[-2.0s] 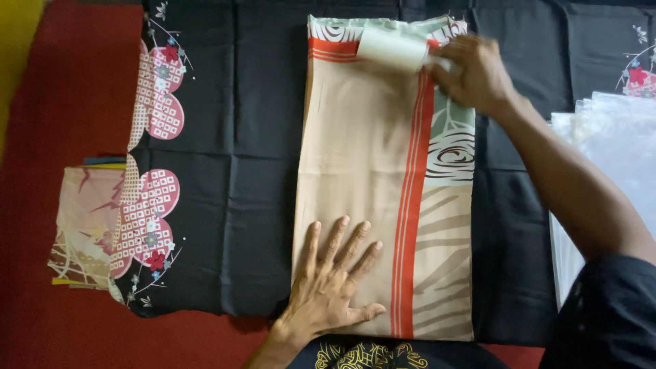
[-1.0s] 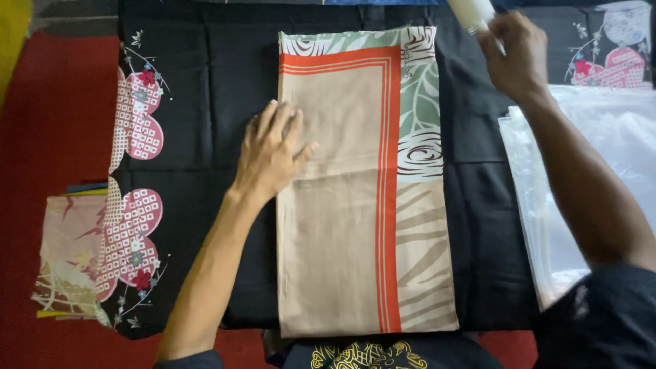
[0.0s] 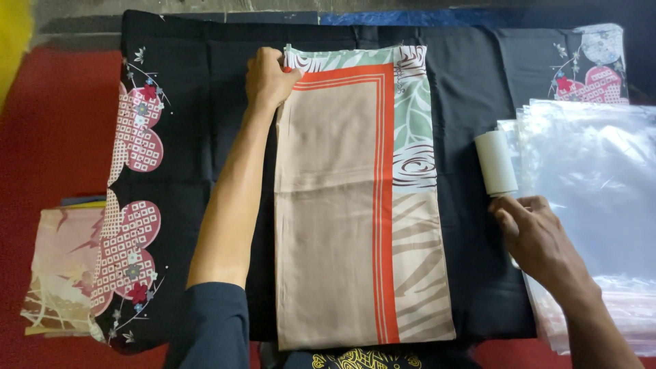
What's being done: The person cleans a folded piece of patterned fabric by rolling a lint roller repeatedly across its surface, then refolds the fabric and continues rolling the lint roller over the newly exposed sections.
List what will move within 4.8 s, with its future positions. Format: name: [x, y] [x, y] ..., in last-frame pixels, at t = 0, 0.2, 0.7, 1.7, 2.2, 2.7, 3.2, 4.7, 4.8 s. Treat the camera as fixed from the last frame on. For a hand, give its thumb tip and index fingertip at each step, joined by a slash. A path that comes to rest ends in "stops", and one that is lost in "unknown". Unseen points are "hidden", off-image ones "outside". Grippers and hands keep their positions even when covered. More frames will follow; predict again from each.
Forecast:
white lint roller: [498, 172] [475, 134] [475, 134] [475, 134] [475, 134] [475, 134] [475, 134] [315, 121] [309, 140]
beige patterned fabric with orange border: [358, 193] [356, 195] [337, 196] hidden hidden [355, 107] [355, 105] [355, 114] [355, 114]
left hand: [296, 73]/[285, 74] [300, 64]/[293, 65] [314, 103]/[311, 94] unknown
right hand: [501, 215]/[489, 209] [505, 225]/[499, 221] [373, 109]/[358, 62] unknown

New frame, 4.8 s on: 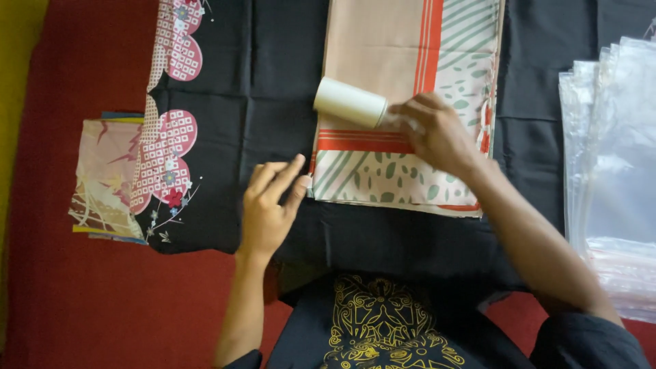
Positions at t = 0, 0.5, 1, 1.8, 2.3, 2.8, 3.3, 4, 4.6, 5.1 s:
white lint roller: [360, 106] [358, 180] [392, 100] [424, 72] [414, 213] [447, 102] [452, 195] [466, 161] [493, 124] [486, 208]
left hand: [307, 178]/[304, 156] [303, 95]/[309, 80] [335, 66]/[343, 52] [372, 49]/[387, 50] [378, 66]/[387, 56] [450, 28]/[440, 34] [458, 43]/[447, 54] [495, 63]/[486, 72] [517, 59]/[510, 67] [523, 69]/[507, 80]
right hand: [401, 124]/[392, 114] [398, 186]/[392, 183] [425, 117]/[416, 106] [455, 93]/[450, 80] [455, 211]/[437, 204] [474, 116]/[464, 107] [494, 201]/[478, 190] [498, 175]/[486, 163] [524, 141]/[511, 125] [522, 212]/[499, 203]

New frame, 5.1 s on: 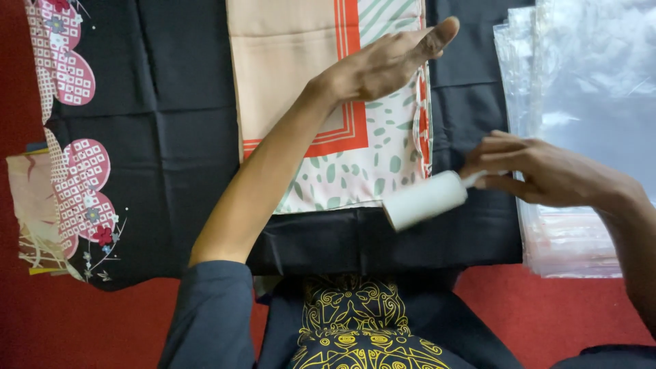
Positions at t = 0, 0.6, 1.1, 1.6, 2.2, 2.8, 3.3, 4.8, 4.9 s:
white lint roller: [434, 196] [349, 112] outside [306, 10] [281, 25] outside [446, 83] [450, 89] [414, 97]
beige patterned fabric with orange border: [326, 59] [326, 59] [326, 59] [326, 59] [326, 59] [326, 59] [315, 36] [333, 120] [333, 120]
left hand: [444, 35]/[448, 39] [347, 219]/[347, 167] [342, 235]/[354, 167] [335, 234]/[344, 161] [334, 230]/[334, 158] [261, 168]/[231, 137] [278, 149]/[251, 139] [371, 217]/[351, 160] [380, 219]/[365, 150]
right hand: [480, 185]/[457, 177] [394, 116]/[387, 101] [373, 2]/outside outside [321, 24]/[310, 12] outside [423, 141]/[461, 143] [479, 130]/[489, 131] [449, 122]/[452, 116]

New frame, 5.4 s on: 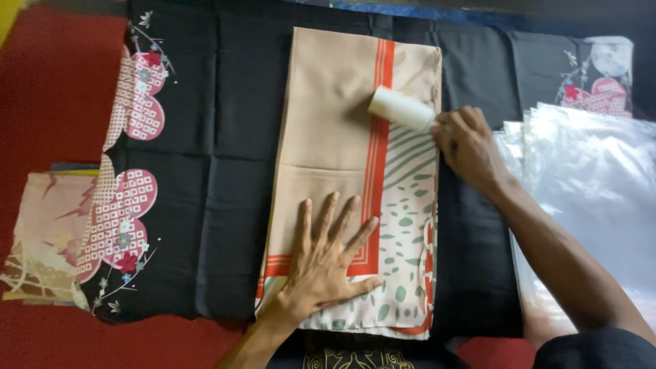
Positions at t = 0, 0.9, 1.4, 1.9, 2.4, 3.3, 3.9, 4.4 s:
white lint roller: [409, 113] [420, 102] [385, 100] [367, 74] [327, 141] [332, 69] [326, 98] [327, 141]
left hand: [383, 286]/[376, 217] [399, 327]/[415, 256] [370, 293]/[368, 222] [363, 281]/[359, 215] [361, 274]/[348, 205] [346, 267]/[327, 201] [345, 271]/[318, 207] [360, 279]/[344, 211]
right hand: [437, 129]/[437, 124] [447, 116]/[449, 110] [418, 119]/[417, 114] [398, 84]/[398, 81] [365, 140]/[356, 130] [365, 90]/[366, 87] [361, 117]/[358, 108] [361, 144]/[355, 144]

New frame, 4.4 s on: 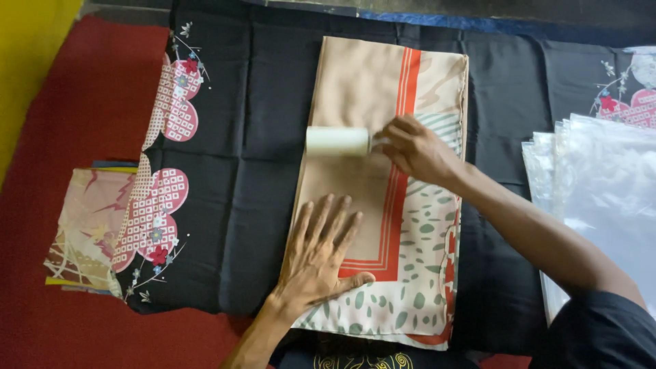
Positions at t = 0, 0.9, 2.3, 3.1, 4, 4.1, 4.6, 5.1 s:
white lint roller: [346, 141] [369, 147] [439, 31] [445, 61] [476, 63] [493, 47] [452, 42] [360, 100]
left hand: [374, 279]/[361, 211] [382, 286]/[380, 212] [404, 292]/[413, 222] [403, 292]/[419, 224] [374, 238]/[370, 170] [379, 248]/[377, 175] [388, 278]/[398, 204] [376, 266]/[377, 193]
right hand: [380, 146]/[374, 145] [404, 149]/[396, 149] [464, 55]/[465, 50] [474, 79]/[474, 73] [504, 86]/[505, 83] [512, 73]/[516, 72] [476, 61]/[477, 59] [390, 105]/[390, 96]

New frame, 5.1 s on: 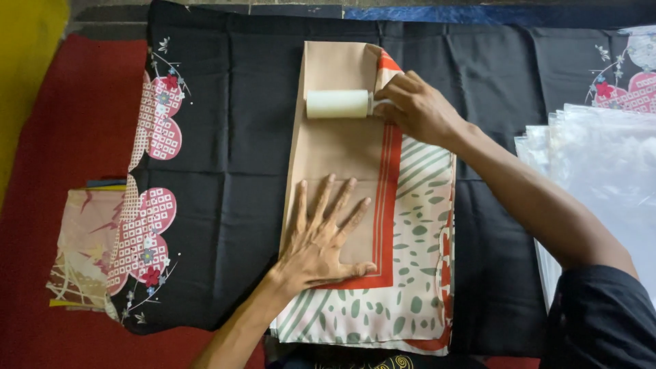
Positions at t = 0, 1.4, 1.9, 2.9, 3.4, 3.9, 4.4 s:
white lint roller: [346, 104] hidden [409, 108] [334, 83] [364, 74] [421, 51] [540, 90]
left hand: [373, 272]/[370, 198] [371, 273]/[368, 198] [371, 263]/[363, 194] [366, 262]/[355, 190] [364, 258]/[350, 186] [363, 259]/[351, 189] [318, 187]/[307, 155]

